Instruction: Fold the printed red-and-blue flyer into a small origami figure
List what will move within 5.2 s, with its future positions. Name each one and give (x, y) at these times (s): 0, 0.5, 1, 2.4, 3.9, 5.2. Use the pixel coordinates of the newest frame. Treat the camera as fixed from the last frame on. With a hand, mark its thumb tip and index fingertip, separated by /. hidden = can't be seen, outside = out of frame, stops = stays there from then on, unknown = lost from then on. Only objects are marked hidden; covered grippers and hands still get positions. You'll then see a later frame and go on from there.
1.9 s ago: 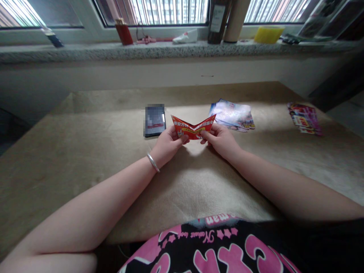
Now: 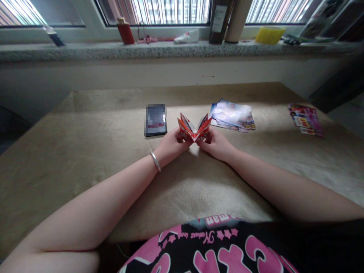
red printed folded flyer: (195, 131) (193, 131) (194, 133) (191, 136) (192, 140) (192, 135)
left hand: (194, 142)/(193, 135) (194, 145)/(193, 143) (190, 146)/(193, 146) (192, 135)/(186, 133) (188, 139)/(189, 139) (192, 137)/(193, 130)
right hand: (195, 143)/(195, 135) (194, 144)/(191, 139) (194, 145)/(188, 143) (195, 135)/(197, 135) (196, 142)/(196, 140) (193, 137)/(195, 133)

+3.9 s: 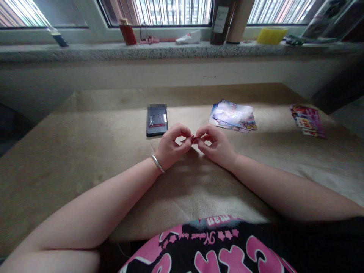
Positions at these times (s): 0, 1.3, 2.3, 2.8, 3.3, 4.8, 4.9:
left hand: (189, 140)/(190, 140) (194, 137)/(195, 131) (189, 138)/(190, 130) (190, 139)/(192, 137) (190, 142)/(191, 139) (187, 143)/(191, 141) (188, 144)/(193, 142)
right hand: (197, 143)/(198, 140) (194, 137)/(196, 133) (194, 139)/(193, 132) (195, 138)/(192, 137) (191, 146)/(192, 137) (196, 140)/(189, 135) (196, 141)/(189, 136)

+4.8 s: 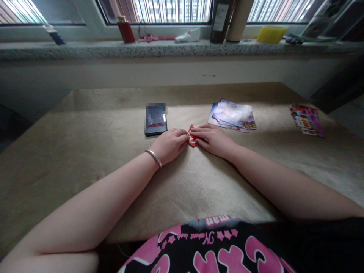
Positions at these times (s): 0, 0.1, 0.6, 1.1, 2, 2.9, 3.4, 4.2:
left hand: (186, 142)/(190, 140) (187, 144)/(192, 141) (185, 147)/(193, 141) (184, 150)/(191, 143) (179, 152)/(192, 145) (185, 149)/(194, 139) (182, 148)/(189, 137) (185, 147)/(192, 144)
right hand: (195, 140)/(188, 135) (195, 140)/(188, 135) (196, 144)/(192, 144) (198, 144)/(190, 143) (196, 141)/(186, 134) (202, 140)/(190, 136) (206, 139)/(194, 136) (197, 144)/(195, 138)

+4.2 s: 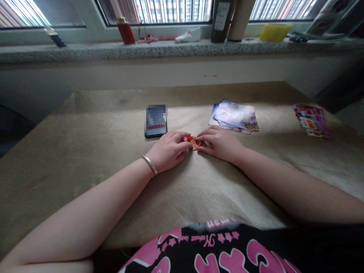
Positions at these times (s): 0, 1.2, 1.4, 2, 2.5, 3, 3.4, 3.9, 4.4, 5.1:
left hand: (185, 150)/(192, 147) (181, 144)/(185, 141) (180, 145)/(184, 144) (183, 144)/(183, 145) (177, 145)/(176, 146) (177, 144)/(174, 146) (177, 146)/(176, 147) (185, 147)/(185, 148) (192, 149)/(190, 147) (186, 145)/(185, 146)
right hand: (198, 148)/(195, 142) (199, 145)/(196, 138) (199, 145)/(197, 143) (194, 144)/(196, 145) (204, 144)/(204, 145) (206, 144)/(206, 145) (202, 145)/(202, 145) (200, 146)/(197, 146) (195, 146)/(194, 146) (199, 152)/(194, 151)

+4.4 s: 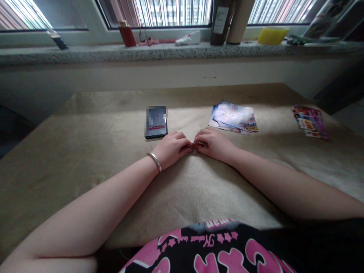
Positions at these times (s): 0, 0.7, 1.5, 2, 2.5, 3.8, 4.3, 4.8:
left hand: (191, 149)/(190, 147) (186, 145)/(185, 147) (188, 145)/(188, 145) (185, 146)/(188, 145) (183, 147)/(186, 148) (182, 149)/(190, 149) (183, 145)/(189, 146) (187, 151)/(193, 145)
right hand: (195, 147)/(194, 147) (199, 152)/(194, 151) (197, 143)/(198, 143) (198, 143)/(197, 144) (199, 143)/(197, 145) (206, 141)/(201, 142) (200, 145)/(193, 139) (199, 144)/(196, 142)

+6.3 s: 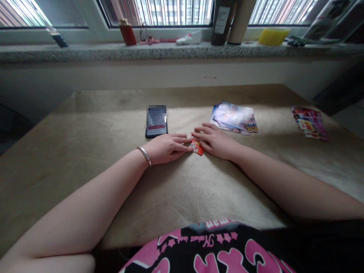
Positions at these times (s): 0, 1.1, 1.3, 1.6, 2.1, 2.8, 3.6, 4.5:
left hand: (184, 152)/(194, 151) (183, 146)/(189, 138) (187, 145)/(190, 141) (189, 141)/(189, 139) (192, 143)/(189, 136) (192, 146)/(186, 132) (192, 143)/(188, 133) (186, 144)/(193, 144)
right hand: (199, 142)/(192, 135) (203, 142)/(200, 142) (201, 139)/(201, 142) (201, 140)/(203, 137) (200, 141)/(204, 144) (198, 142)/(202, 145) (197, 142)/(198, 143) (198, 141)/(198, 141)

